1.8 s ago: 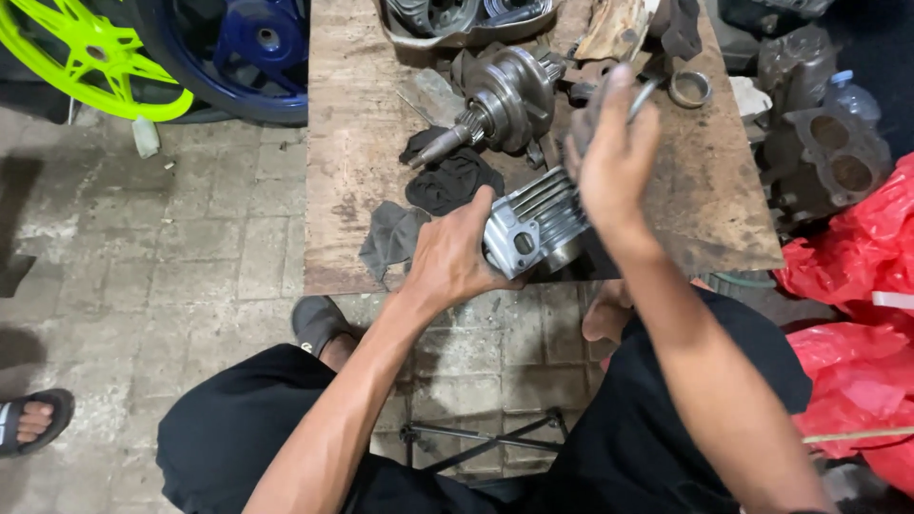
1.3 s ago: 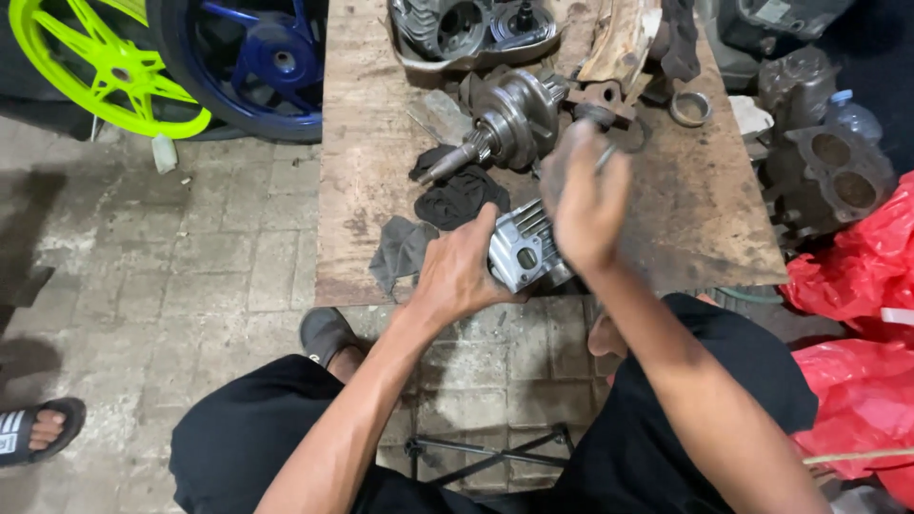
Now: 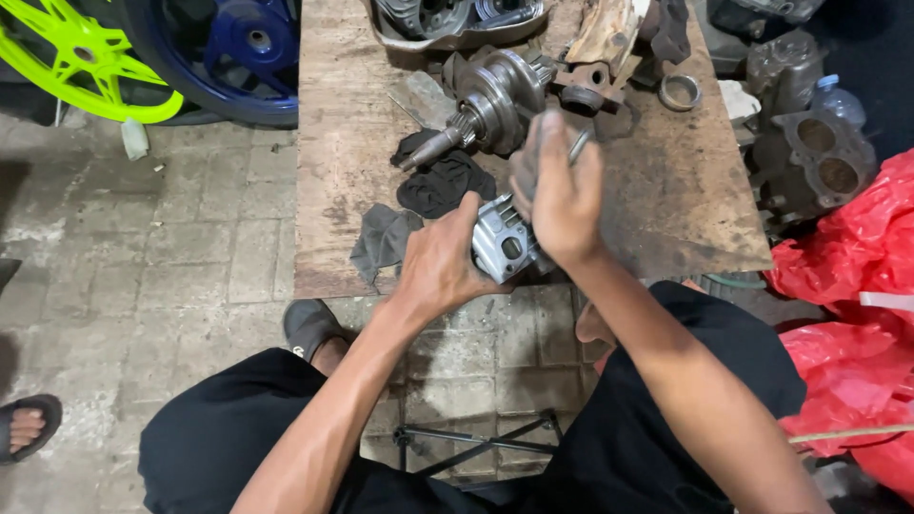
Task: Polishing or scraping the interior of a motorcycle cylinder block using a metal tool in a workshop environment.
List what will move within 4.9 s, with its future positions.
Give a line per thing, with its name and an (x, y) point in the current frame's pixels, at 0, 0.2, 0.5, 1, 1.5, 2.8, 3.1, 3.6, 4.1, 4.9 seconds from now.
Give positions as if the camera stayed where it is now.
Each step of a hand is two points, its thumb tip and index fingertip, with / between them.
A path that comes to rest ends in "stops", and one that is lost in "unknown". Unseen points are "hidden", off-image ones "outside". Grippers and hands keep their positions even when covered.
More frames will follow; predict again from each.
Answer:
silver finned cylinder block: (508, 240) (527, 227) (527, 225) (505, 236) (522, 229) (533, 245) (529, 236) (529, 237) (535, 241) (528, 232)
long thin metal scraping tool: (557, 174) (619, 127) (628, 140) (579, 179) (607, 133) (740, 112) (740, 174) (759, 150) (676, 150) (626, 163)
left hand: (501, 289)/(478, 218) (504, 290)/(477, 221) (506, 289)/(477, 217) (505, 287)/(479, 215) (505, 291)/(480, 217) (514, 297)/(500, 210) (509, 295)/(492, 217) (523, 292)/(497, 221) (526, 301)/(503, 217) (520, 283)/(485, 227)
right hand: (551, 122)/(532, 167) (625, 80)/(591, 129) (652, 89)/(617, 132) (581, 139)/(551, 168) (617, 88)/(583, 140) (817, 83)/(725, 90) (808, 115)/(718, 158) (717, 146)/(702, 122) (638, 152)/(625, 172) (593, 164)/(593, 163)

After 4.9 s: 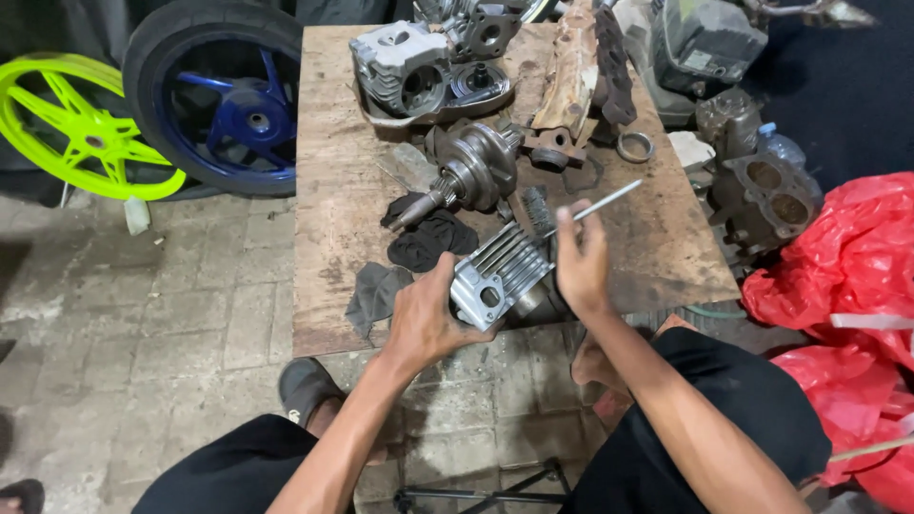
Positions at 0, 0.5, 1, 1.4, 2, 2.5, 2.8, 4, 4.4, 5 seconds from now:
right hand: (558, 214)/(559, 212) (585, 205)/(566, 223) (572, 199)/(557, 214) (560, 208)/(549, 219) (570, 206)/(552, 225) (572, 206)/(557, 225) (582, 210)/(568, 221) (558, 214)/(542, 228) (554, 213)/(541, 228) (561, 210)/(547, 222)

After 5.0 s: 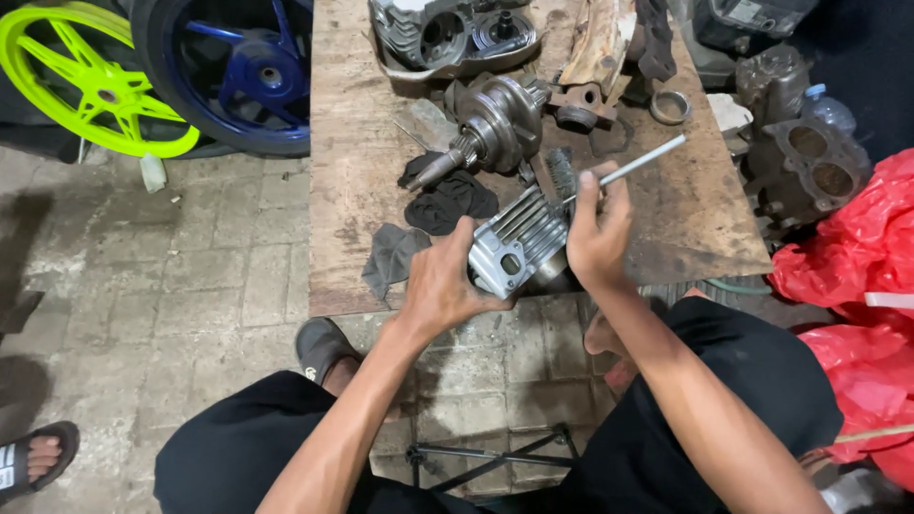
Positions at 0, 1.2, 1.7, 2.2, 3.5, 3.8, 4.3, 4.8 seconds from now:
long thin metal scraping tool: (618, 173) (616, 168) (629, 178) (626, 171) (614, 166) (587, 180) (582, 170) (618, 149)
right hand: (591, 175)/(575, 189) (594, 168)/(583, 181) (609, 175)/(589, 189) (609, 169)/(589, 189) (588, 175)/(570, 198) (563, 177)/(559, 191) (566, 165)/(556, 183) (588, 159)/(579, 168)

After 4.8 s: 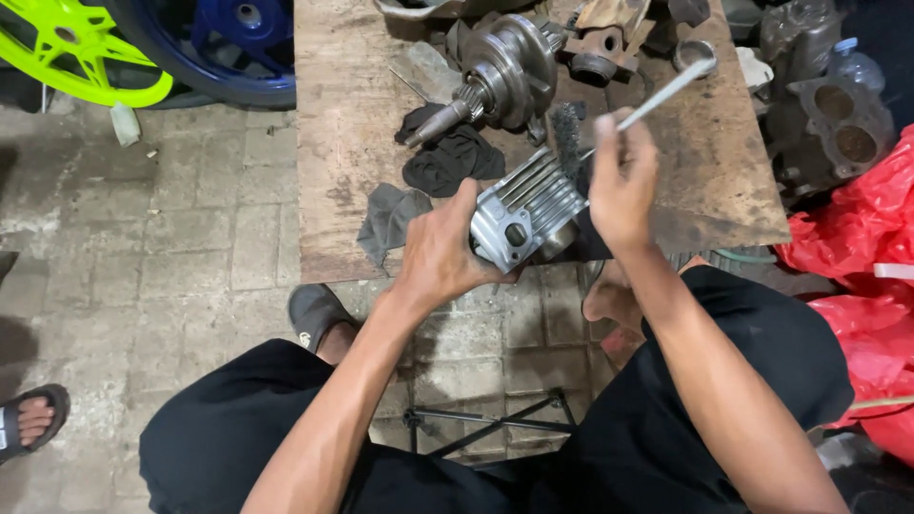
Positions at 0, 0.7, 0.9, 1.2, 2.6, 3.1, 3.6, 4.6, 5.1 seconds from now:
long thin metal scraping tool: (638, 113) (636, 138) (646, 136) (649, 134) (639, 137) (690, 147) (655, 129) (652, 128) (608, 111)
left hand: (531, 270)/(488, 201) (529, 273)/(486, 203) (529, 274)/(485, 205) (531, 273)/(486, 204) (526, 259)/(488, 200) (523, 271)/(484, 205) (518, 284)/(485, 215) (518, 271)/(489, 208) (529, 275)/(497, 210)
right hand: (606, 124)/(593, 134) (608, 137)/(587, 156) (620, 137)/(593, 158) (624, 133)/(599, 156) (626, 129)/(607, 152) (717, 105)/(628, 132) (633, 95)/(595, 125) (732, 73)/(635, 78) (623, 55)/(597, 47)

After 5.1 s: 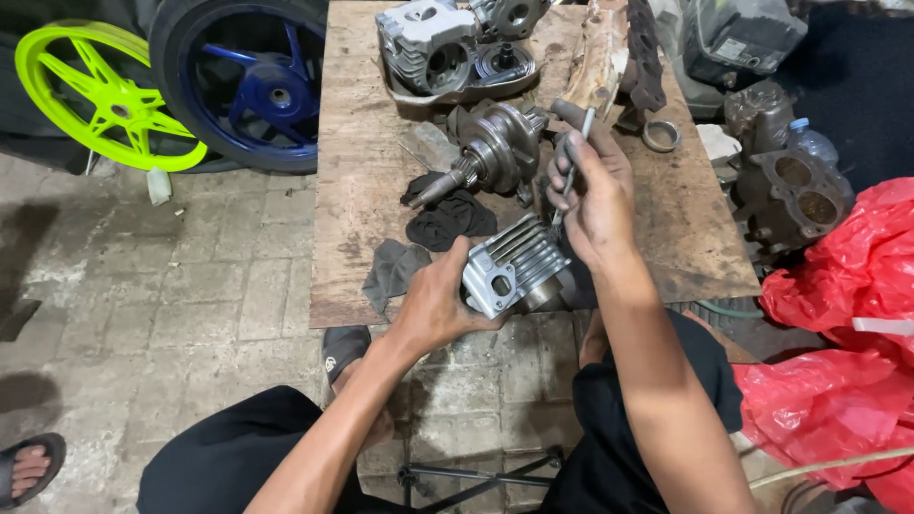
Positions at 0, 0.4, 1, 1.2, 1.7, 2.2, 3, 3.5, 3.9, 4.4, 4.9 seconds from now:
long thin metal scraping tool: (573, 171) (581, 184) (555, 212) (556, 214) (554, 208) (577, 203) (581, 208) (561, 214) (552, 229) (562, 216) (556, 206)
left hand: (510, 313)/(482, 254) (499, 309)/(473, 257) (507, 315)/(478, 249) (507, 312)/(473, 241) (504, 314)/(474, 236) (505, 315)/(476, 242) (507, 312)/(477, 244) (507, 305)/(467, 224) (508, 311)/(474, 233) (506, 310)/(472, 228) (484, 319)/(471, 247)
right hand: (582, 127)/(562, 120) (626, 146)/(550, 180) (586, 172)/(543, 226) (590, 182)/(547, 233) (603, 175)/(547, 222) (637, 152)/(606, 200) (598, 154)/(588, 217) (609, 166)/(570, 222) (584, 182)/(555, 240) (611, 166)/(570, 220) (566, 157)/(553, 204)

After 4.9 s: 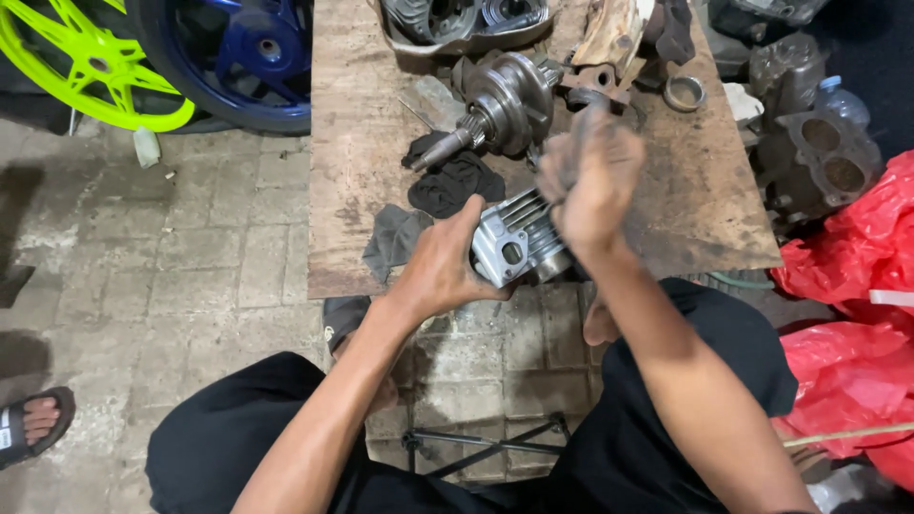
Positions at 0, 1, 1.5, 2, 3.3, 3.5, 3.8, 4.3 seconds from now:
long thin metal scraping tool: (583, 174) (545, 183) (560, 185) (570, 171) (614, 152) (585, 165) (620, 157) (632, 143)
left hand: (497, 296)/(485, 219) (513, 289)/(486, 199) (510, 287)/(482, 192) (515, 284)/(482, 191) (516, 285)/(492, 209) (515, 289)/(492, 212) (517, 287)/(487, 196) (516, 289)/(492, 198)
right hand: (597, 118)/(579, 172) (533, 127)/(533, 193) (580, 131)/(554, 202) (594, 110)/(558, 170) (672, 88)/(619, 148) (633, 110)/(582, 163) (703, 106)/(636, 153) (704, 97)/(634, 117)

